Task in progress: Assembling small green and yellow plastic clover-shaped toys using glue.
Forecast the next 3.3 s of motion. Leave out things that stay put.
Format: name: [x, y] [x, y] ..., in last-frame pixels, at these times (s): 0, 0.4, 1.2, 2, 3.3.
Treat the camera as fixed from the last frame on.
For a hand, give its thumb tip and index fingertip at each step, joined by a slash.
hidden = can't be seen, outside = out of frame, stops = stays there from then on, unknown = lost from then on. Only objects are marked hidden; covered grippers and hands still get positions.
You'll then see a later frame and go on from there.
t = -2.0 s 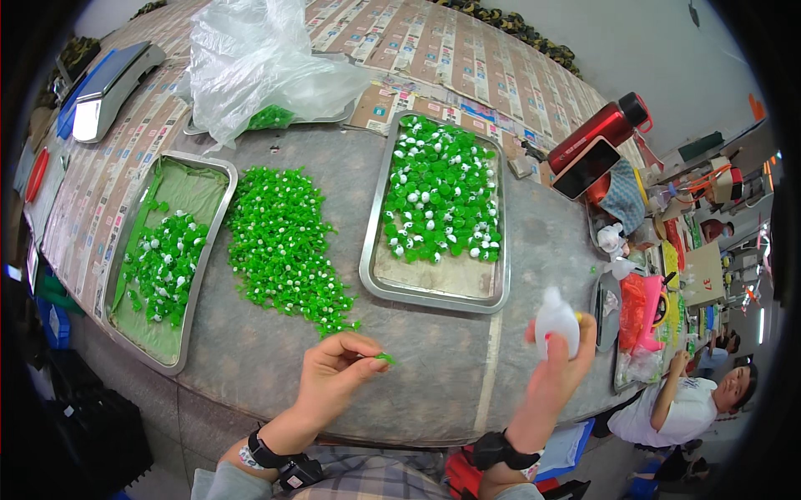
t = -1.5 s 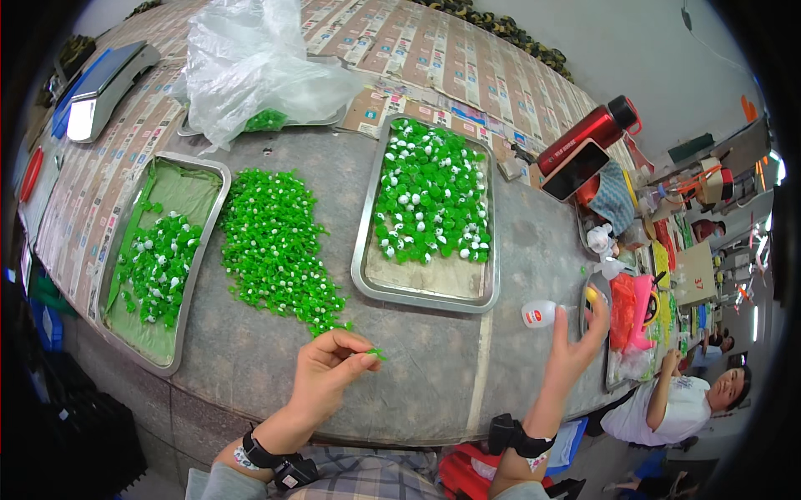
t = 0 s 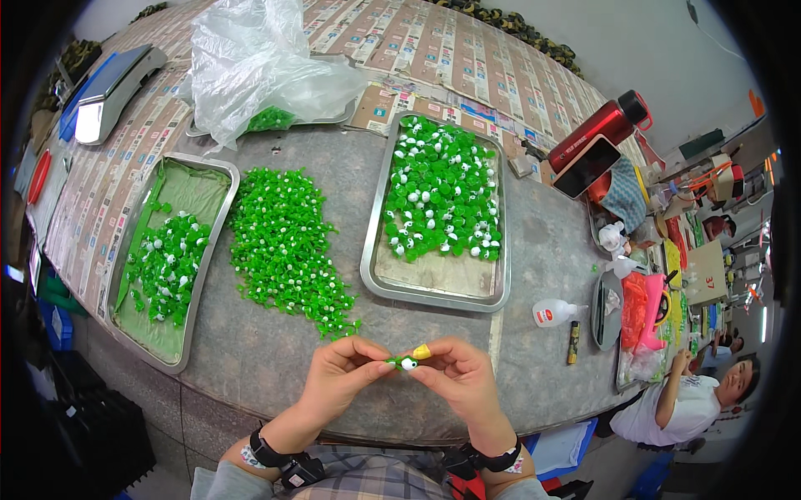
left hand: [386, 365]/[384, 359] [393, 372]/[389, 364] [167, 295]/[178, 272] [391, 386]/[391, 377] [395, 366]/[402, 357]
right hand: [417, 372]/[417, 353] [418, 369]/[411, 350] [344, 336]/[336, 306] [448, 344]/[450, 334] [547, 320]/[563, 305]

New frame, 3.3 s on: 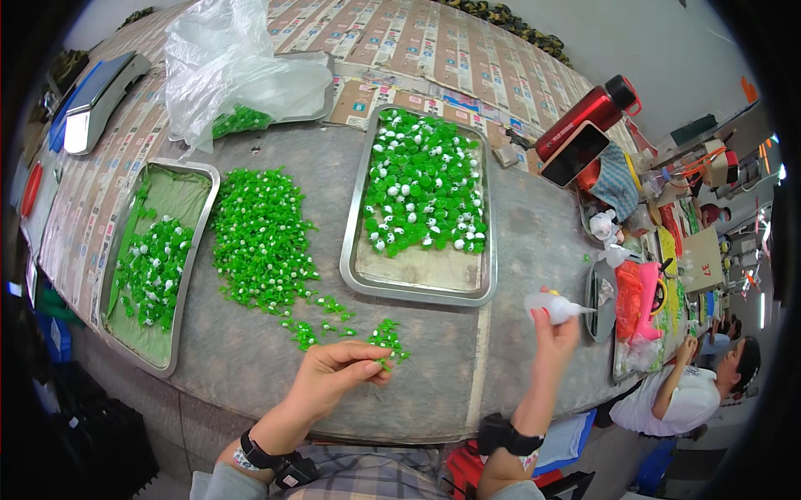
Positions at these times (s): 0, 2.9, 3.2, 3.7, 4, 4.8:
small green plastic toy body: [384, 362] [365, 354] [361, 352] [367, 355] hidden hidden
left hand: [376, 364]/[383, 355] [359, 358]/[354, 350] [355, 355]/[349, 348] [360, 357]/[355, 351] [357, 347]/[359, 340] [388, 357]/[395, 346]
right hand: [536, 312]/[553, 296] [549, 309]/[566, 291] [446, 236]/[451, 223] [464, 249]/[462, 241] [444, 259]/[448, 244] [415, 343]/[412, 333]

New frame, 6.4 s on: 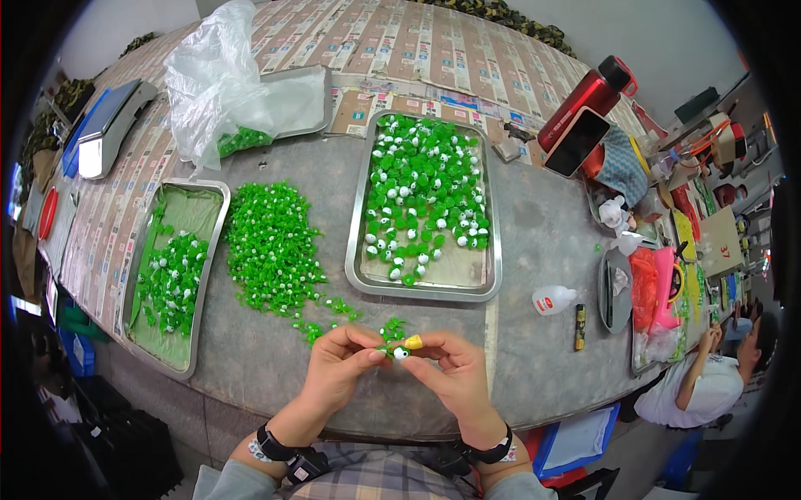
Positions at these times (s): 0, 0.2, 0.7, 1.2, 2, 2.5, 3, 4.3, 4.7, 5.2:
left hand: [378, 352]/[374, 347] [381, 355]/[376, 349] [383, 366]/[378, 358] [394, 359]/[387, 354] [419, 384]/[406, 367] [433, 392]/[422, 378] [395, 390]/[386, 379] [153, 290]/[142, 277] [167, 281]/[154, 267] [174, 279]/[163, 262]
right hand: [409, 362]/[411, 343] [407, 363]/[408, 345] [407, 361]/[400, 341] [415, 354]/[411, 341] [432, 358]/[429, 342] [448, 366]/[445, 351] [416, 361]/[412, 345] [162, 291]/[131, 273] [243, 318]/[120, 281] unknown

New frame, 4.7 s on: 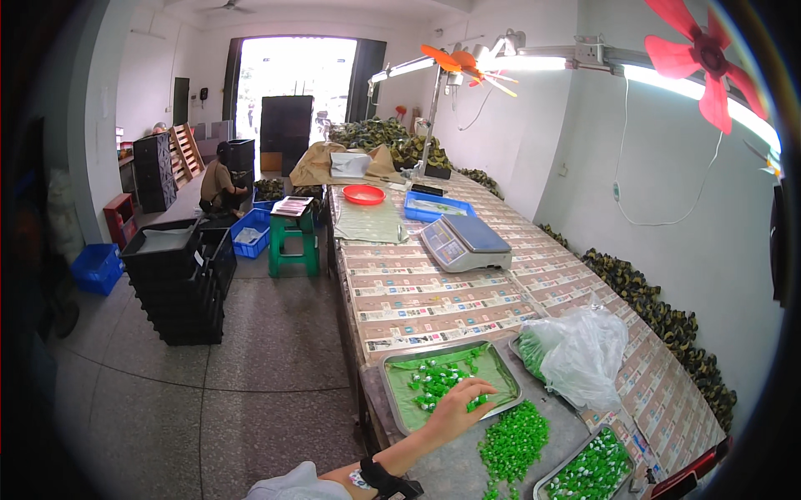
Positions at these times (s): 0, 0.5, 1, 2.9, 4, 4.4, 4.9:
left hand: [492, 405]/[493, 392] [501, 411]/[504, 398] [524, 445]/[532, 431] [528, 453]/[534, 439] [528, 498]/[539, 486] [525, 494]/[538, 478] outside
right hand: [610, 458]/[608, 430] [664, 474]/[650, 440] [670, 498]/[642, 452] [695, 473]/[709, 434] unknown

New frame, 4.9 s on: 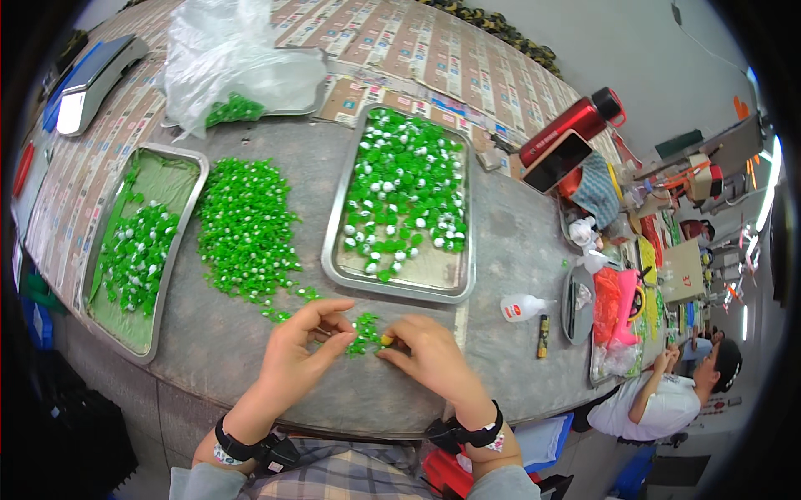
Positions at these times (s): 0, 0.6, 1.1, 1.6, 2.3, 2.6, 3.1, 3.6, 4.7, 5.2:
translucent white glue bottle: [521, 307] [521, 307] [518, 306] [512, 310] [454, 360] [452, 360] [454, 354] [457, 358] [516, 287] [516, 287]
small green plastic toy body: hidden [373, 350] [359, 332] [362, 331] [364, 340] [365, 341] [362, 340] [363, 337] [347, 329] [364, 344]
left hand: [347, 337]/[345, 306] [367, 342]/[381, 349] [345, 326]/[348, 324] [351, 332]/[355, 326] [354, 337]/[353, 337] [355, 339]/[352, 338] [351, 337]/[353, 340] [354, 343]/[351, 335] [343, 330]/[343, 322] [354, 343]/[353, 336]
right hand: [388, 353]/[397, 340] [385, 357]/[392, 346] [526, 308]/[547, 294] [502, 323]/[510, 296] [431, 392]/[474, 342] [424, 390]/[467, 346] [435, 384]/[478, 336] [440, 388]/[478, 338] [443, 281]/[440, 262] [382, 337]/[383, 319]

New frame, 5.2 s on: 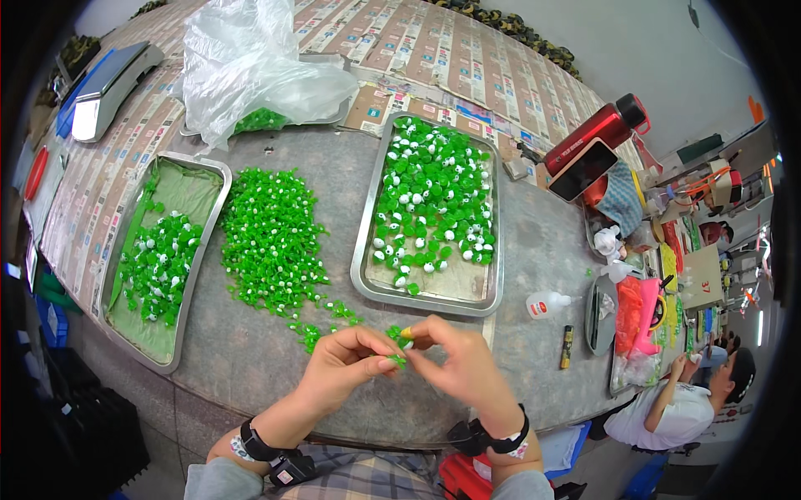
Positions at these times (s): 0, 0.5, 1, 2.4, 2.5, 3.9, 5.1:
translucent white glue bottle: [546, 304] [546, 304] [546, 304] [546, 304] [546, 304] [492, 367] [487, 368]
right hand: [413, 352]/[416, 335] [414, 357]/[411, 340] [411, 359]/[408, 344] [419, 358]/[423, 348] [419, 359]/[422, 349] [483, 394]/[514, 343] [483, 386]/[511, 345]

